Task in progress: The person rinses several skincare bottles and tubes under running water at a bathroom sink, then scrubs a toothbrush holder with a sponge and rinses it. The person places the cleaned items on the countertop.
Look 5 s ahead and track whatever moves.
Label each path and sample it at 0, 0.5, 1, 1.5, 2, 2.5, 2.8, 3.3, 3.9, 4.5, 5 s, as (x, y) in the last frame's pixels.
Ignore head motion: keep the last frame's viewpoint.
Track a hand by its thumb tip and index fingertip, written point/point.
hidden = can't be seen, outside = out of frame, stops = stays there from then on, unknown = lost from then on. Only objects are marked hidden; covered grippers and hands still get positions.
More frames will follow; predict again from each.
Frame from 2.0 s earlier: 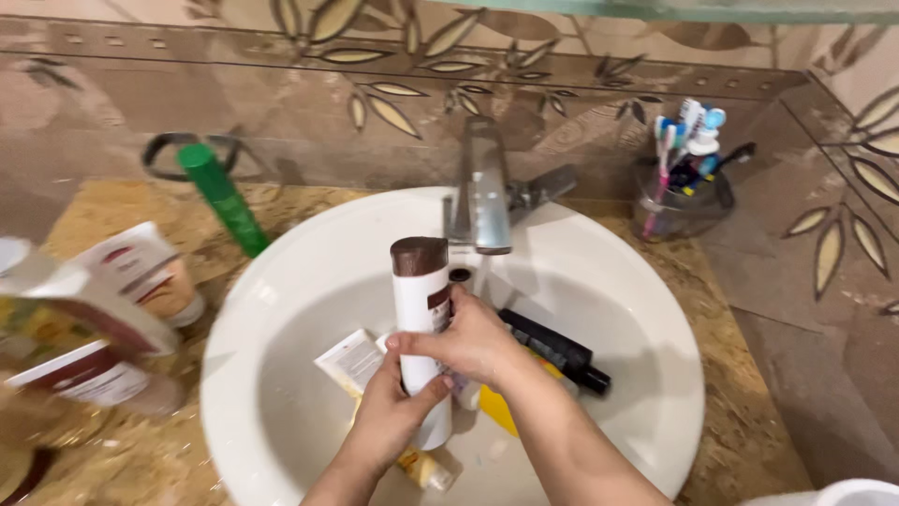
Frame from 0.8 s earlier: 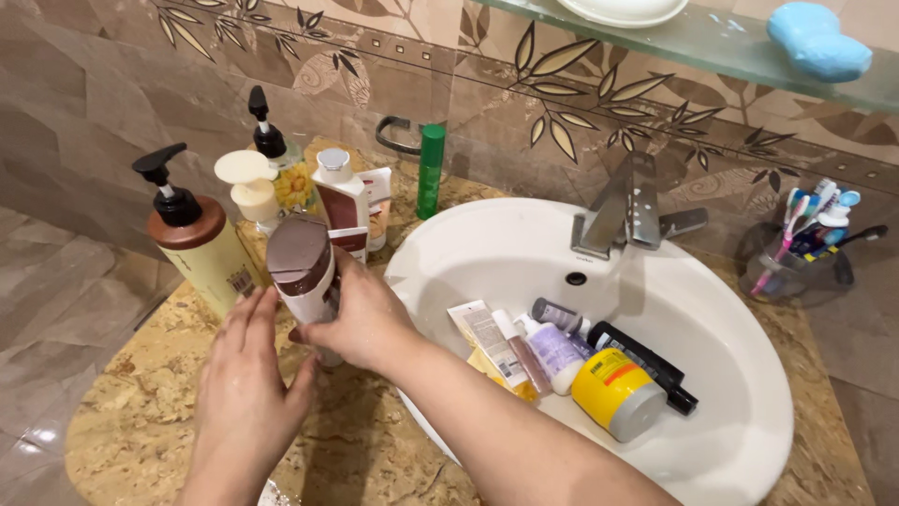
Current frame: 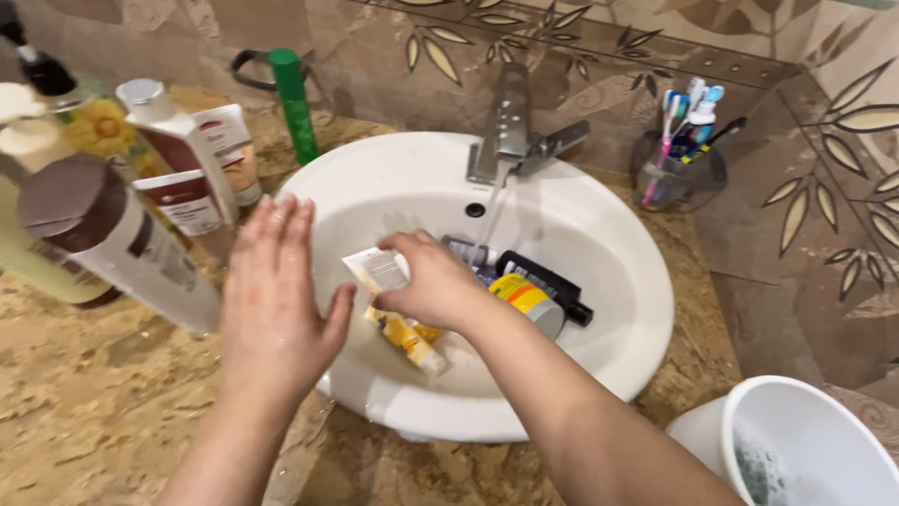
yellow jar with grey lid: (527, 305) (507, 310) (487, 239) (485, 239) (482, 230) (507, 210) (500, 211) (504, 214) (487, 215) (488, 214) (479, 208)
left hand: (349, 287)/(299, 202) (460, 282)/(455, 212) (484, 216)/(457, 201) (474, 207)/(478, 223) (468, 205)/(475, 227) (501, 177)/(488, 183) (472, 171)/(482, 194) (492, 188)/(475, 181) (471, 185)/(468, 186) (486, 189)/(459, 171) (462, 180)/(486, 188)
right hand: (379, 305)/(382, 246) (541, 336)/(489, 268) (484, 242)/(486, 200) (489, 191)/(486, 189) (489, 206)/(495, 184) (512, 187)/(526, 164) (534, 173)/(516, 169) (531, 181)/(521, 175) (521, 193)/(512, 182) (500, 171)/(506, 181) (488, 211)/(484, 177)

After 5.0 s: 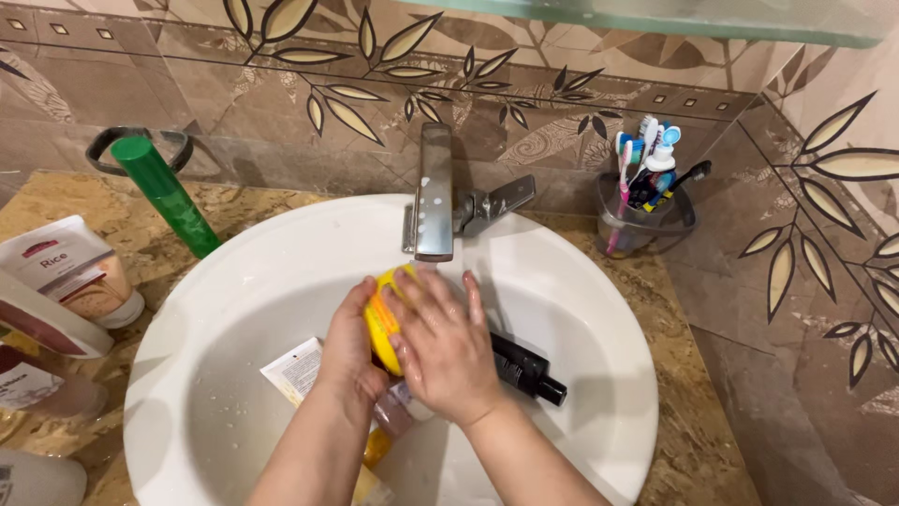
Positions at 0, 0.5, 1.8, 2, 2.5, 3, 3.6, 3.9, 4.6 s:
yellow jar with grey lid: (393, 320) (419, 325) (402, 310) (416, 315) (391, 351) (249, 437) outside outside outside
small yellow tube: (368, 486) (368, 486) (368, 486) (368, 486) (368, 486) (368, 486) (368, 486) (368, 486) (337, 493)
left hand: (371, 279)/(406, 280) (373, 285)/(414, 291) (429, 317)/(383, 278) (439, 351)/(382, 285) (325, 325)/(361, 334) outside/(58, 478) outside outside outside
right hand: (398, 335)/(387, 289) (419, 282)/(427, 265) (399, 321)/(381, 277) (405, 288)/(412, 271) (397, 310)/(392, 319) (169, 463)/(249, 382) outside outside outside/(137, 481)

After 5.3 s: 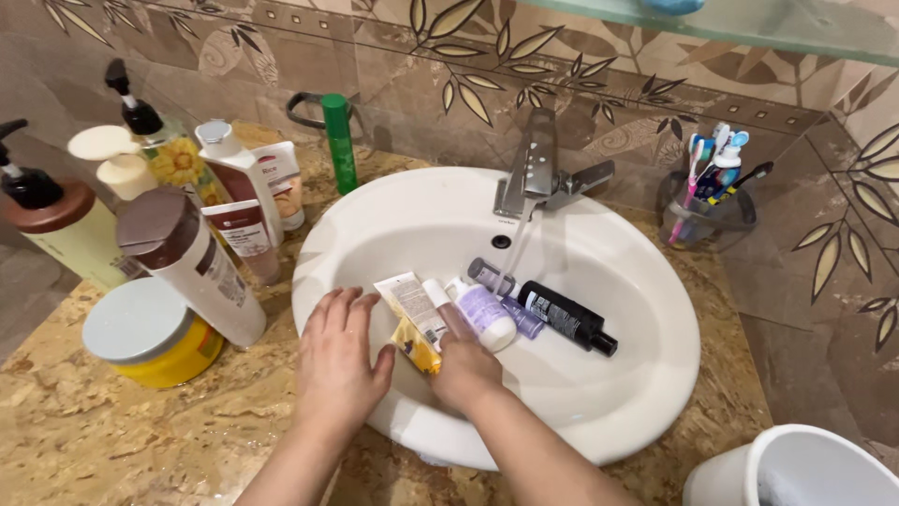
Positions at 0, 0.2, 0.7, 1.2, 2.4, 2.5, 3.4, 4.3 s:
white bottle with brown cap: (194, 267) (194, 267) (194, 267) (194, 267) (194, 267) (194, 267) (194, 267) (176, 210)
small yellow tube: (416, 347) (427, 350) (511, 258) (513, 231) (505, 265) (499, 265) (272, 265) (254, 255)
left hand: (388, 349)/(370, 294) (416, 340)/(403, 282) (507, 266)/(486, 232) (529, 221)/(526, 226) (529, 264)/(524, 265) (516, 273)/(519, 272) (202, 249)/(96, 156) (177, 203)/(129, 140)
right hand: (431, 376)/(446, 340) (447, 381)/(451, 335) (517, 256)/(508, 257) (522, 258)/(532, 229) (512, 215)/(518, 208) (494, 224)/(509, 227) (262, 242)/(254, 221) (245, 230)/(226, 201)

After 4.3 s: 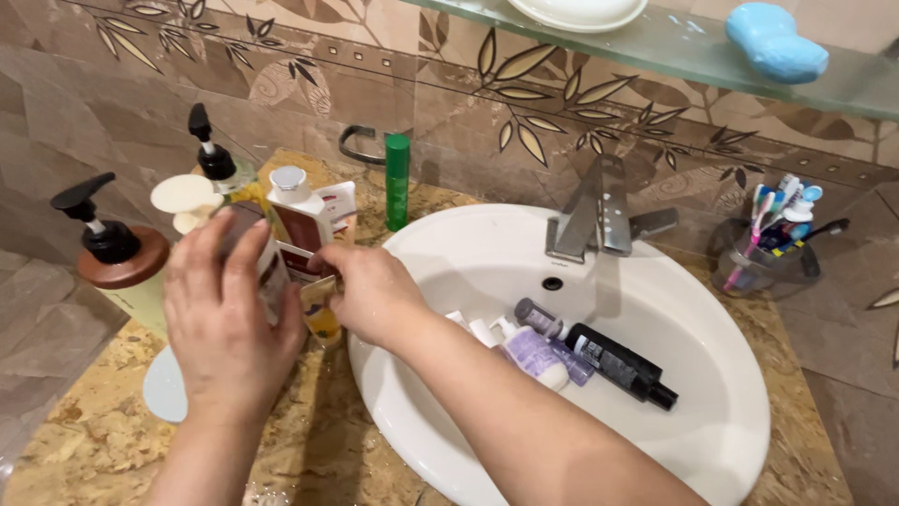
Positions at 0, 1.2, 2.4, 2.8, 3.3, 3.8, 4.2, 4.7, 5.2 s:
white bottle with brown cap: (264, 274) (449, 297) stops
small yellow tube: (322, 309) (340, 319) stops
purple and white pump bottle: (534, 356) (534, 356) (552, 368) (576, 334) (598, 318) (585, 323) (581, 320) stops
left hand: (288, 280)/(255, 223) (525, 327)/(533, 267) (548, 360)/(539, 310) (599, 326)/(564, 304) (636, 316)/(601, 297) (618, 321)/(589, 294) (616, 317)/(585, 288) (623, 303)/(582, 248) (623, 317)/(590, 274)
right hand: (339, 298)/(319, 268) (567, 289)/(568, 283) (561, 391)/(571, 346) (590, 353)/(588, 304) (612, 344)/(614, 286) (598, 281)/(598, 288) (604, 277)/(591, 273) (595, 281)/(597, 275) (595, 284)/(582, 278)

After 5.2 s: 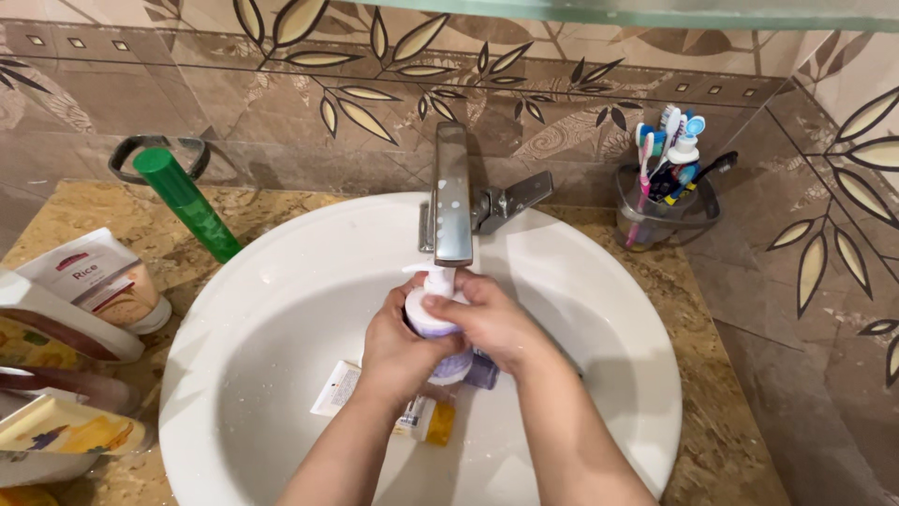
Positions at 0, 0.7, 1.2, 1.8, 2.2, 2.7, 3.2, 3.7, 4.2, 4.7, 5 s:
purple and white pump bottle: (440, 326) (413, 316) (334, 390) outside outside outside stops
white and orange rice scrub tube: (365, 399) (365, 399) (365, 399) (365, 399) (365, 399) (348, 446) (339, 470) (387, 430) (459, 339) (449, 288) (454, 315)
left hand: (466, 338)/(427, 282) (427, 318)/(382, 290) (354, 413)/(293, 366) outside outside outside outside/(232, 445) (338, 446)/(314, 382) (470, 316)/(445, 304) (439, 279)/(433, 260) (421, 276)/(436, 264)
right hand: (428, 299)/(422, 285) (440, 292)/(430, 304) (363, 417)/(353, 353) outside outside/(31, 500) outside/(223, 460) (392, 481)/(390, 409) (402, 426)/(415, 407) (468, 329)/(457, 320) (449, 306)/(457, 267) (431, 311)/(477, 244)

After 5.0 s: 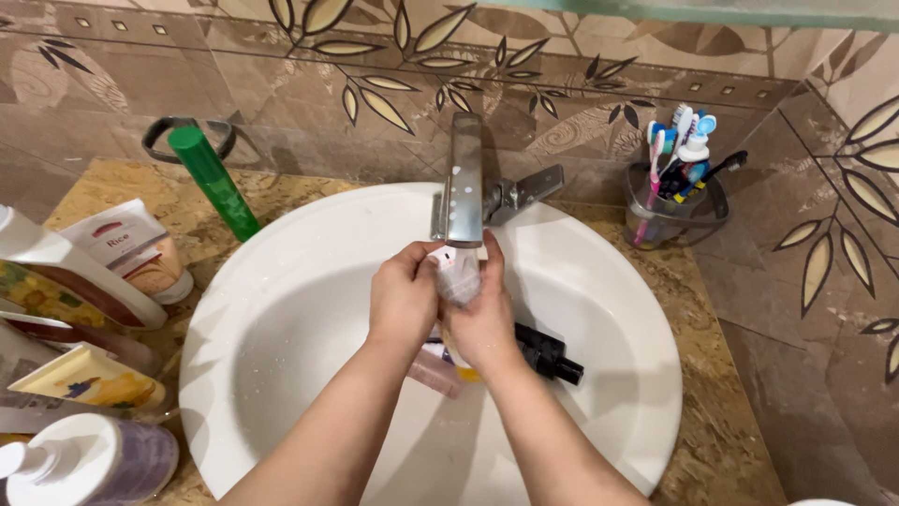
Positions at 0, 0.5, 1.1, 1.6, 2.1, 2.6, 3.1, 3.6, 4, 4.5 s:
white and orange rice scrub tube: (458, 295) (454, 300) (424, 303) (369, 337) (84, 474) (66, 492) (57, 468) (57, 470) (73, 459) (73, 459)
left hand: (429, 261)/(444, 252) (411, 241)/(427, 241) (436, 290)/(392, 268) (357, 364)/(367, 301) outside outside outside outside outside (300, 438)/(274, 371)
right hand: (437, 297)/(484, 236) (440, 292)/(445, 289) (428, 355)/(437, 294) (359, 424)/(357, 345) outside/(118, 464) outside/(107, 455) outside/(92, 440) outside/(100, 425) outside/(194, 392) (371, 373)/(385, 327)

